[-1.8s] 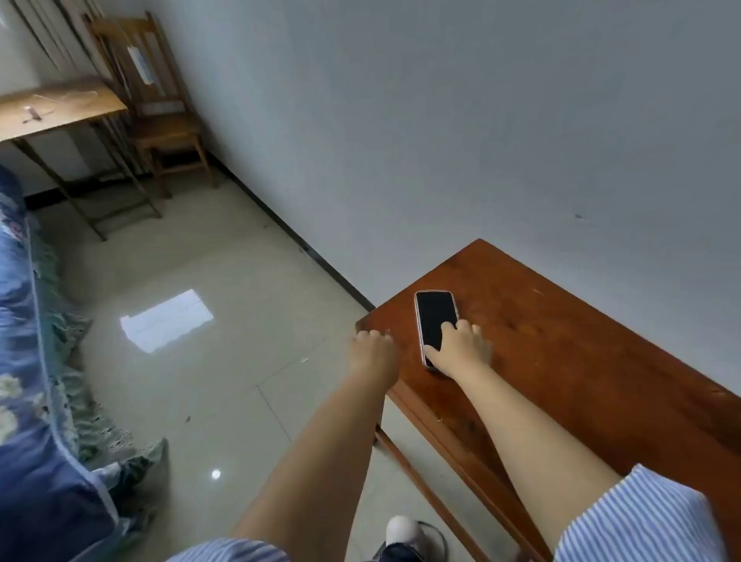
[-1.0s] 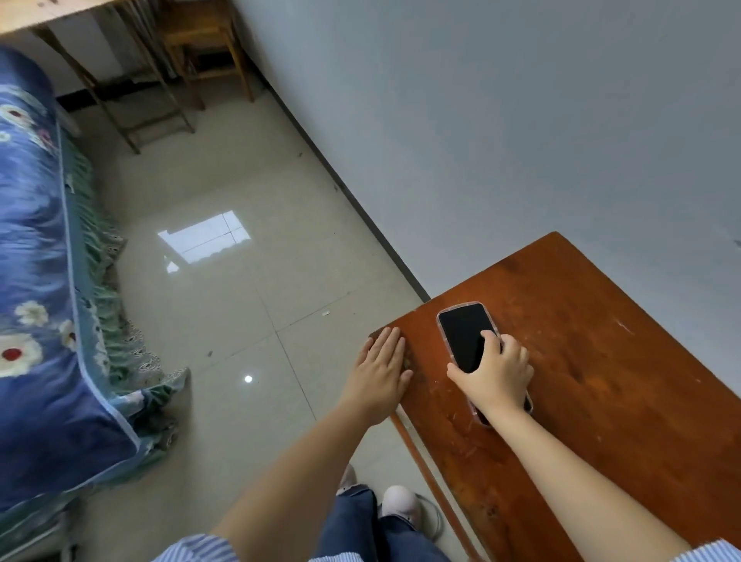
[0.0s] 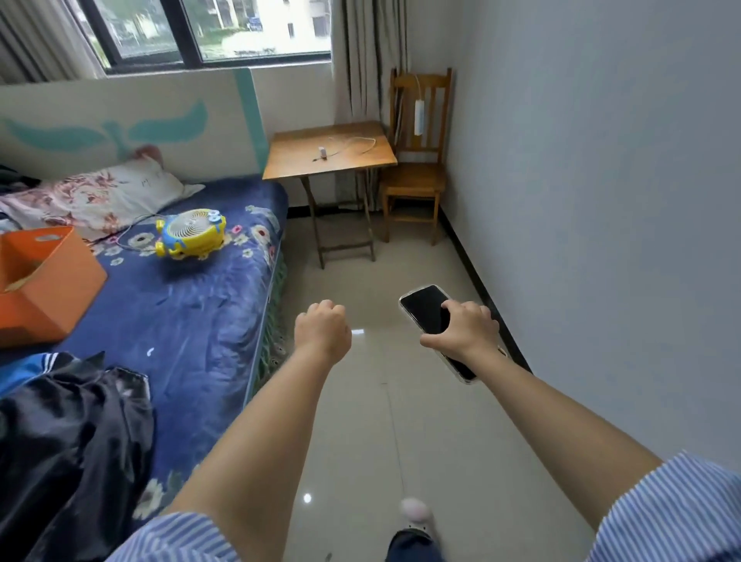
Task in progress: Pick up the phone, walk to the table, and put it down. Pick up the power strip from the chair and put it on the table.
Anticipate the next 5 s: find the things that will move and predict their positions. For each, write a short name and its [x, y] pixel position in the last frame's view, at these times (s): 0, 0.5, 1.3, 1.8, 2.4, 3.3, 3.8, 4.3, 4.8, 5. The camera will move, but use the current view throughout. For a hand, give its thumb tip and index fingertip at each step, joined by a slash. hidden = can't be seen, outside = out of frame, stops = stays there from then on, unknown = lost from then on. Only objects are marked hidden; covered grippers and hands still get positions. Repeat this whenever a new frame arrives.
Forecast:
black smartphone in clear case: [449, 331] [384, 180] [332, 132] [305, 142] [291, 157] stops
left hand: [336, 322]/[332, 320] [302, 173]/[300, 172] [282, 133]/[280, 135] [269, 149]/[268, 152] [277, 168]/[272, 167] [317, 111]/[316, 112] [388, 86]/[386, 85] [412, 81]/[410, 81] [416, 88]/[416, 93] [416, 86]/[418, 86]
right hand: [423, 337]/[441, 313] [367, 178]/[381, 168] [322, 130]/[332, 126] [297, 143]/[303, 140] [284, 159]/[288, 154] [338, 103]/[338, 105] [411, 82]/[410, 84] [437, 71]/[436, 73] [428, 80]/[424, 77] [430, 86]/[425, 79]

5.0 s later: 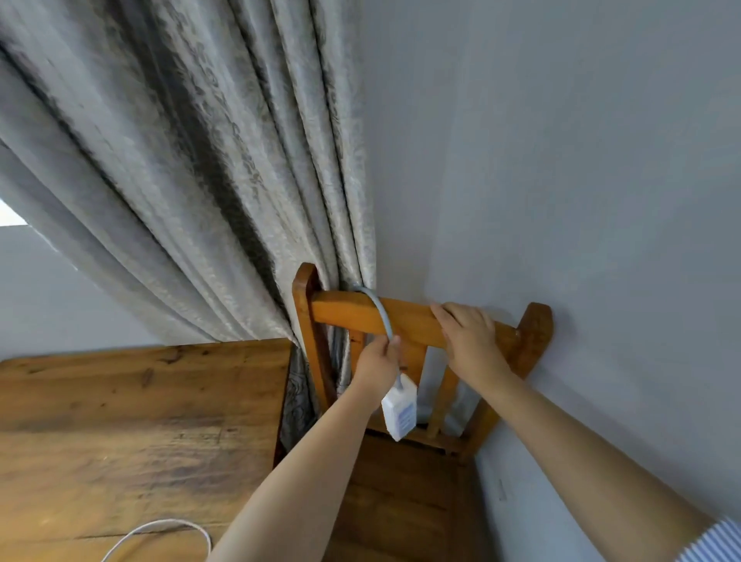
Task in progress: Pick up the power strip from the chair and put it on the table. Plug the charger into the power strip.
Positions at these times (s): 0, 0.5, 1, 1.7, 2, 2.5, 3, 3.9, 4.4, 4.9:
white power strip: [399, 407] [301, 441] [267, 361] [168, 507] outside outside [44, 516] [76, 478] [68, 478] [68, 478]
left hand: [394, 336]/[402, 357] [299, 286]/[311, 308] [253, 234]/[267, 251] [199, 352]/[192, 379] [84, 463]/[99, 471] outside [52, 516]/[85, 490] [125, 471]/[141, 456] outside outside
right hand: [453, 341]/[436, 307] [380, 317]/[362, 287] [377, 314]/[367, 296] [322, 350]/[315, 319] [151, 439]/[138, 451] [92, 500]/outside [131, 517]/outside [207, 462]/[214, 460] [132, 528]/[146, 508] outside

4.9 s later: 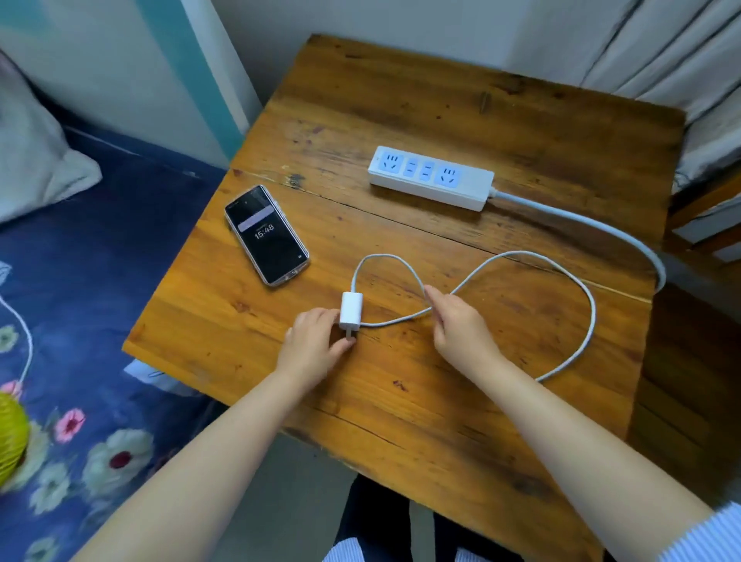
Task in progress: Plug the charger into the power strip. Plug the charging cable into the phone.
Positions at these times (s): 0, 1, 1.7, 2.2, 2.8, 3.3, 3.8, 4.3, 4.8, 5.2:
black smartphone in clear case: [266, 235] [266, 235] [266, 235] [266, 235] [266, 235] [266, 235] [266, 235] [265, 228] [272, 229] [318, 220]
white charger plug: [351, 311] [413, 304] [471, 171] [438, 161] hidden hidden [428, 159] stops
white charging cable: [498, 284] [551, 300] [540, 262] [515, 258] [481, 252] [474, 250] [471, 250] [505, 264] [511, 257] [514, 253]
left hand: [353, 337]/[337, 306] [308, 309]/[313, 304] [379, 238]/[377, 235] [379, 240]/[376, 234] [362, 245]/[365, 236] [344, 253]/[345, 248] [320, 299]/[310, 288] [309, 247]/[234, 249] [307, 216]/[270, 245] [332, 192]/[330, 233]
right hand: [433, 315]/[423, 284] [417, 323]/[404, 282] [471, 181]/[472, 154] [432, 168]/[446, 159] [419, 163]/[424, 156] [417, 170]/[420, 161] [364, 300]/[350, 285] [409, 264]/[396, 261] [404, 250]/[392, 243] [391, 232]/[383, 235]

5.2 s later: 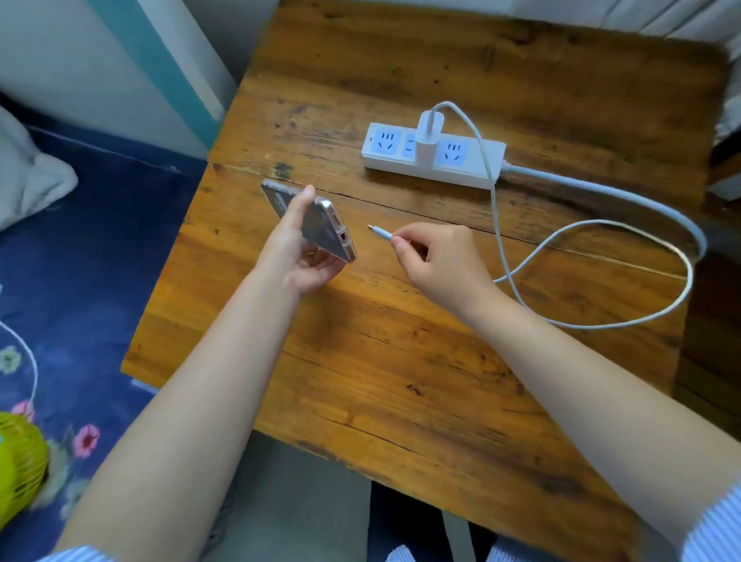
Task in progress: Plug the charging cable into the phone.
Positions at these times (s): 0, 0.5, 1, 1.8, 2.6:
black smartphone in clear case: [310, 220] [341, 216] [344, 221] [349, 229] [353, 214]
left hand: [322, 189]/[325, 232] [365, 181]/[352, 218] [370, 192]/[358, 220] [394, 219]/[351, 245] [351, 251]/[341, 231]
right hand: [393, 233]/[384, 235] [412, 223]/[407, 236] [407, 231]/[406, 247] [416, 276]/[412, 283] [425, 249]/[427, 238]

